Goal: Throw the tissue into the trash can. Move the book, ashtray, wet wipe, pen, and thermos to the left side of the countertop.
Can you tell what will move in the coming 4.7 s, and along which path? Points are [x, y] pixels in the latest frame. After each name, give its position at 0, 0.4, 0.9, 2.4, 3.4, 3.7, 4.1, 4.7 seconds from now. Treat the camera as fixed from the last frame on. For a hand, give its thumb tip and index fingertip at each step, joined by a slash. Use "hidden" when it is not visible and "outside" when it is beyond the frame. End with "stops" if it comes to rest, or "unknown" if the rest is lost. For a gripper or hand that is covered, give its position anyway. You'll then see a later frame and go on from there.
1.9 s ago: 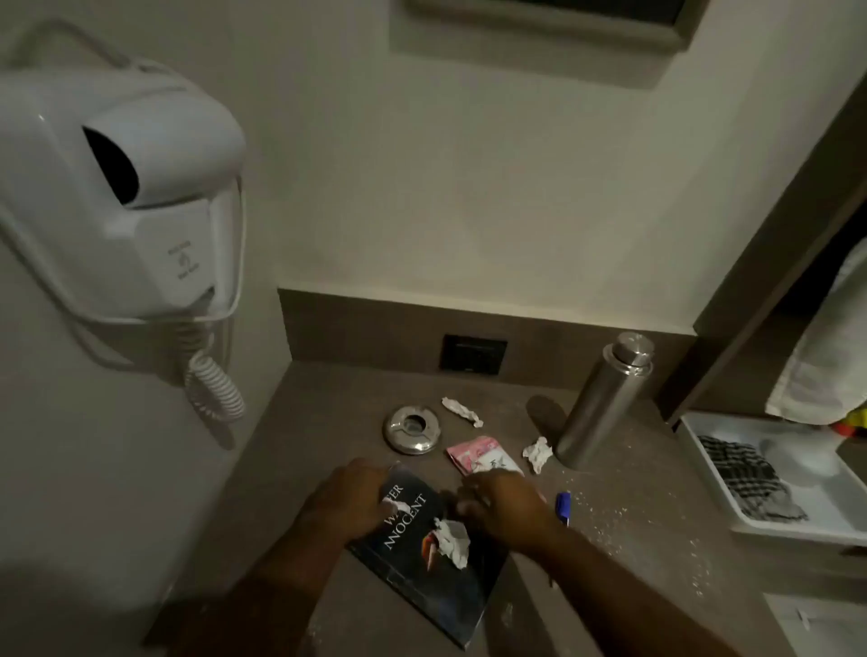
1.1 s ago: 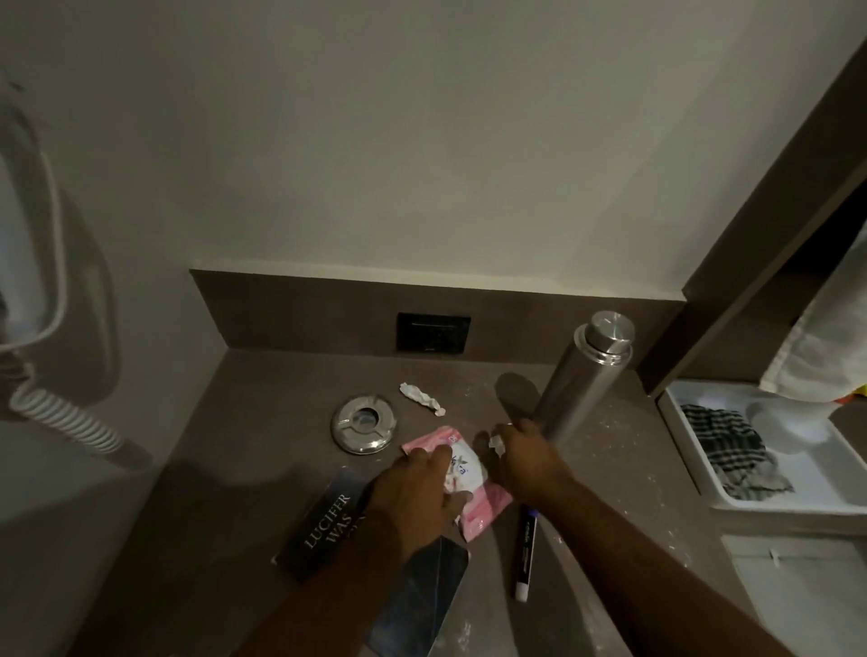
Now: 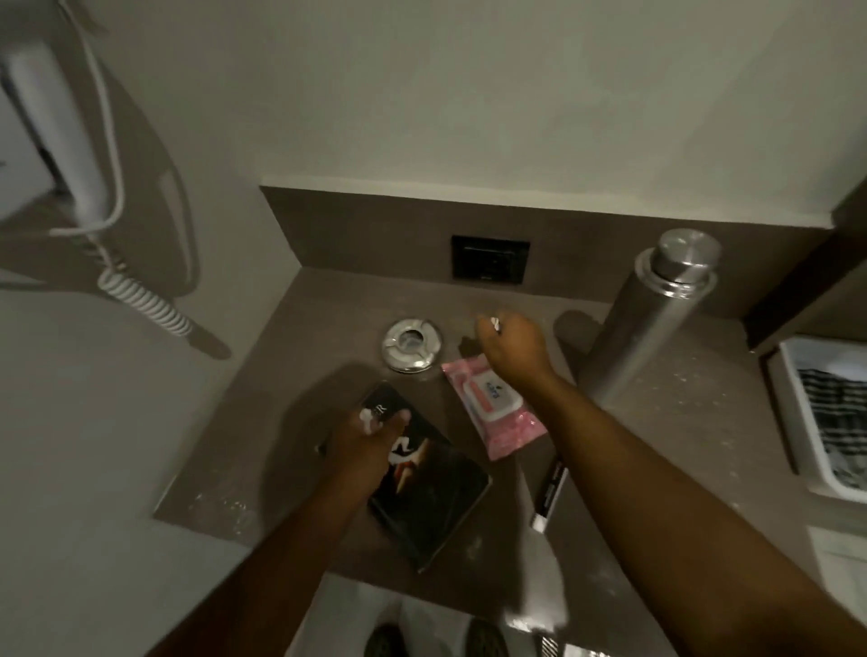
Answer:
small white tissue scrap: [367, 421] [532, 540] hidden hidden hidden hidden hidden hidden
crumpled white tissue: [401, 454] [563, 594] outside hidden hidden hidden hidden hidden
twisted white tissue: [496, 325] [731, 610] outside hidden hidden hidden hidden hidden
black paperback book: [413, 477] [413, 477] [413, 477] [413, 477] [392, 476] [357, 444] [315, 324] [312, 313]
left hand: [407, 410]/[389, 417] [571, 564]/[555, 566] outside outside [370, 490]/[376, 486] [323, 452]/[324, 445] [294, 359]/[298, 336] [283, 359]/[287, 338]
right hand: [481, 320]/[480, 344] [707, 603]/[709, 606] outside outside [400, 450]/[419, 451] [377, 412]/[384, 416] [325, 335]/[313, 334] [307, 353]/[317, 338]

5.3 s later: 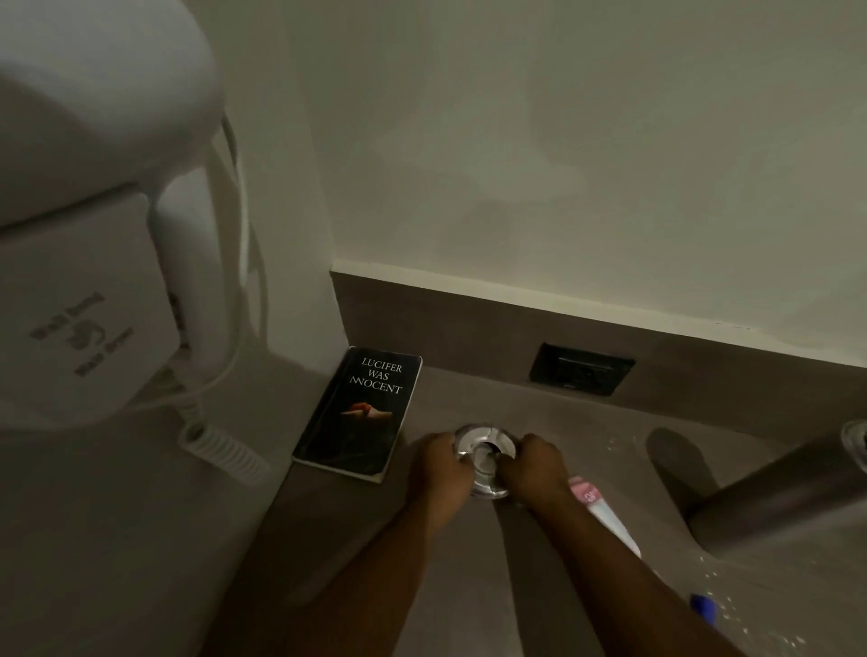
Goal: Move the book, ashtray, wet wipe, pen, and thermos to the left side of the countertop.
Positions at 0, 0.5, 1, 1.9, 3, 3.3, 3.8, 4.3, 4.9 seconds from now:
round steel ashtray: [485, 458] [449, 389] stops
pink wet wipes pack: [601, 512] [601, 512] [591, 555] [415, 408] [350, 388] stops
blue-capped marker pen: [703, 610] [703, 610] [703, 610] [703, 610] [703, 610] outside [503, 457] [388, 391] [387, 397]
left hand: [468, 455]/[465, 453] [428, 392]/[425, 392] [503, 499]/[507, 504] [398, 388]/[402, 390] outside outside [485, 528]/[495, 524] [385, 436]/[382, 424] [439, 470]/[441, 466]
right hand: [498, 453]/[506, 455] [461, 389]/[470, 390] [573, 474]/[578, 475] [423, 411]/[434, 396] [729, 608]/[726, 626] outside [490, 448]/[503, 474] [397, 403]/[402, 404] [494, 438]/[486, 446]

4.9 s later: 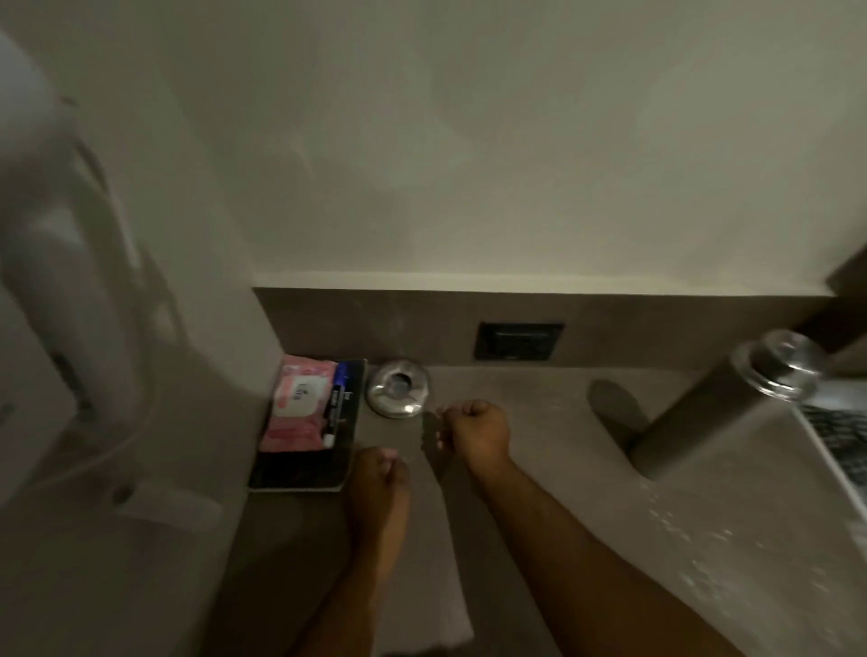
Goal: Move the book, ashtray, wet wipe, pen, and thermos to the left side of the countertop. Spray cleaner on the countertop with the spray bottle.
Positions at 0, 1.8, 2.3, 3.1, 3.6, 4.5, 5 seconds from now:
steel thermos: [721, 406] [367, 380] [354, 382] hidden hidden [360, 396] [360, 396]
left hand: [400, 463]/[401, 459] [379, 407]/[352, 367] [377, 437]/[350, 418] outside outside outside unknown
right hand: [447, 421]/[441, 430] [325, 375]/[366, 329] [387, 414]/[417, 372] outside outside outside outside

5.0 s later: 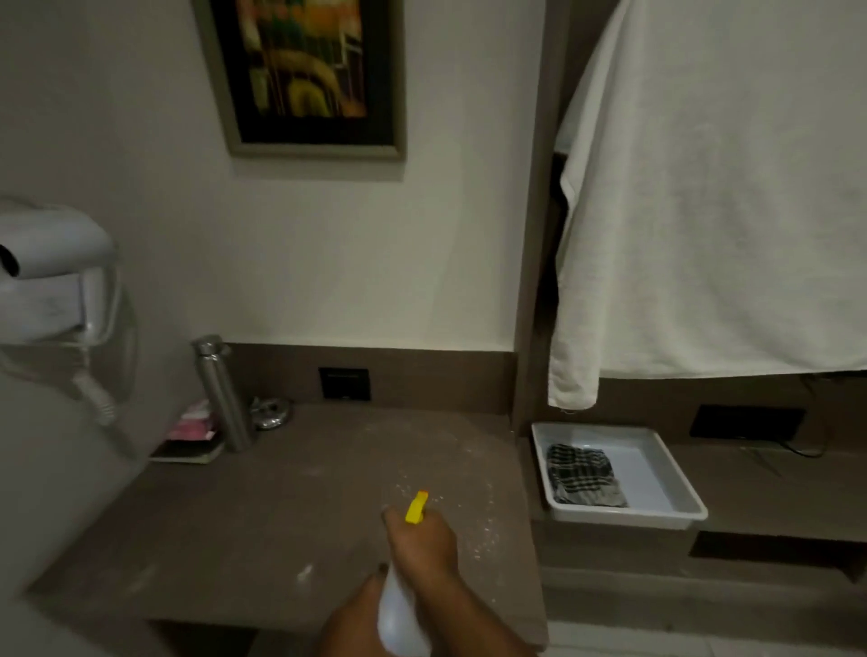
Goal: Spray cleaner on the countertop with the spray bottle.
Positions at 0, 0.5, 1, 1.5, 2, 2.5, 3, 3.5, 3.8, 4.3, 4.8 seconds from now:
white spray bottle with yellow nozzle: [404, 589] [377, 600] [384, 583] outside outside outside outside outside outside outside [359, 625]
right hand: [386, 507]/[397, 527] [375, 518]/[378, 540] [387, 510]/[388, 531] [329, 587]/[327, 606] outside outside outside outside [146, 640]/outside [238, 619]/[227, 651] [296, 572]/[319, 607]

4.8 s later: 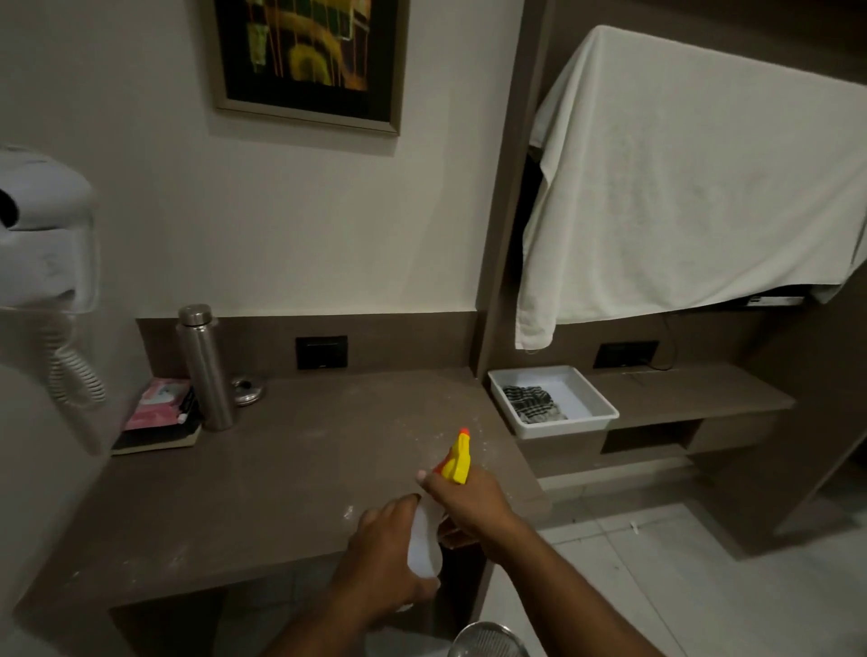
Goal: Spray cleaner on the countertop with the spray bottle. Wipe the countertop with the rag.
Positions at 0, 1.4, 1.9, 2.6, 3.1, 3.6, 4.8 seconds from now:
white spray bottle with yellow nozzle: [429, 526] [571, 385] stops
black and white checked rag: [534, 404] [540, 393] [531, 382] [382, 430] [356, 388] [429, 420] [504, 469]
left hand: [447, 583]/[422, 503] [532, 403]/[517, 403] [519, 376]/[522, 379] [290, 445]/[271, 440] [282, 461]/[263, 452] [283, 460]/[262, 451] [327, 461]/[299, 446]
right hand: [418, 471]/[432, 497] [555, 398]/[559, 406] [536, 376]/[536, 379] [361, 439]/[374, 421] [335, 390]/[350, 376] [407, 422]/[426, 410] [489, 475]/[505, 460]

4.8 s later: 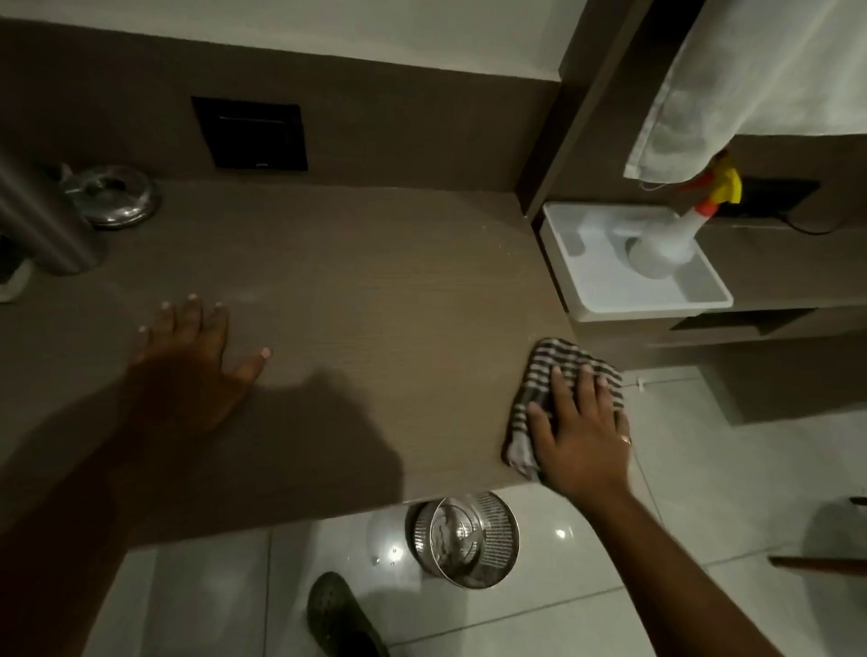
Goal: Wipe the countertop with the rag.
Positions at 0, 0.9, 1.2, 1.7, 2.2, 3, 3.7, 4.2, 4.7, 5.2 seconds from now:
black and white checked rag: [564, 404] [439, 339] [553, 418] [445, 418] [395, 273] [276, 217] [382, 234] [518, 302] [420, 334] [299, 426]
left hand: [262, 354]/[216, 318] [265, 353]/[221, 313] [264, 352]/[217, 311] [265, 348]/[217, 311] [263, 350]/[221, 319] [262, 335]/[226, 330] [270, 331]/[223, 325] [271, 341]/[220, 308] [353, 313]/[317, 272] [338, 440]/[320, 390]
right hand: [534, 406]/[558, 371] [398, 338]/[429, 301] [517, 427]/[532, 379] [408, 440]/[417, 384] [356, 276]/[385, 248] [235, 226]/[264, 200] [344, 245]/[372, 220] [486, 298]/[515, 276] [490, 307]/[498, 283] [445, 347]/[461, 336]

